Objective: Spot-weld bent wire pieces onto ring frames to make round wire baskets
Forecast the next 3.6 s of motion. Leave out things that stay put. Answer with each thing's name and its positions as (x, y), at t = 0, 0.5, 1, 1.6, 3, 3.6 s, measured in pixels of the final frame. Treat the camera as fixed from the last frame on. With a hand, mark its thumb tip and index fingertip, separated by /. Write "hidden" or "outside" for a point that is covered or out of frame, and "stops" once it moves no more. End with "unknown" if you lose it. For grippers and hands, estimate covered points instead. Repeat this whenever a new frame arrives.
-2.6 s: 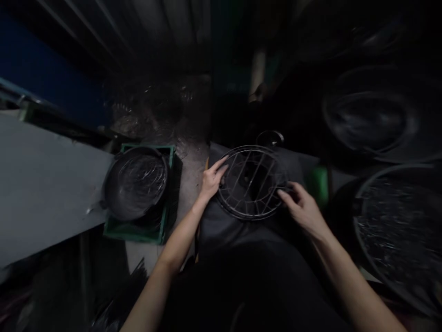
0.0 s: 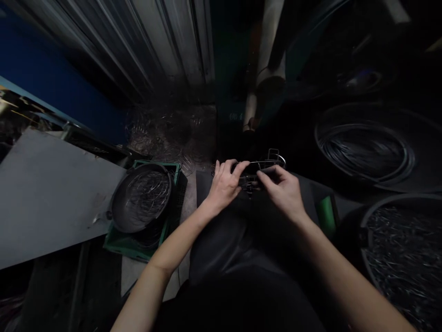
round wire basket: (254, 177) (256, 151) (251, 150) (249, 142) (248, 134) (247, 134)
small bent wire piece: (261, 169) (258, 151) (257, 150) (256, 143) (255, 137) (255, 140)
left hand: (236, 184)/(247, 163) (234, 163)/(246, 144) (239, 155)/(249, 142) (239, 150)/(248, 138) (239, 143)/(247, 132) (238, 143)/(246, 132)
right hand: (257, 172)/(259, 175) (255, 157)/(257, 159) (253, 155)/(256, 156) (255, 148)/(256, 148) (255, 142)/(256, 141) (253, 145)/(252, 144)

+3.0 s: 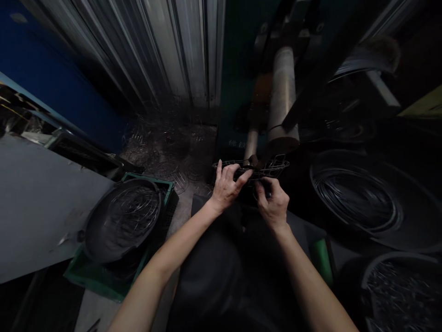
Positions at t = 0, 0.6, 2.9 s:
round wire basket: (251, 172) (250, 172) (252, 193)
left hand: (241, 179)/(250, 170) (239, 178)/(249, 170) (227, 200)/(236, 184)

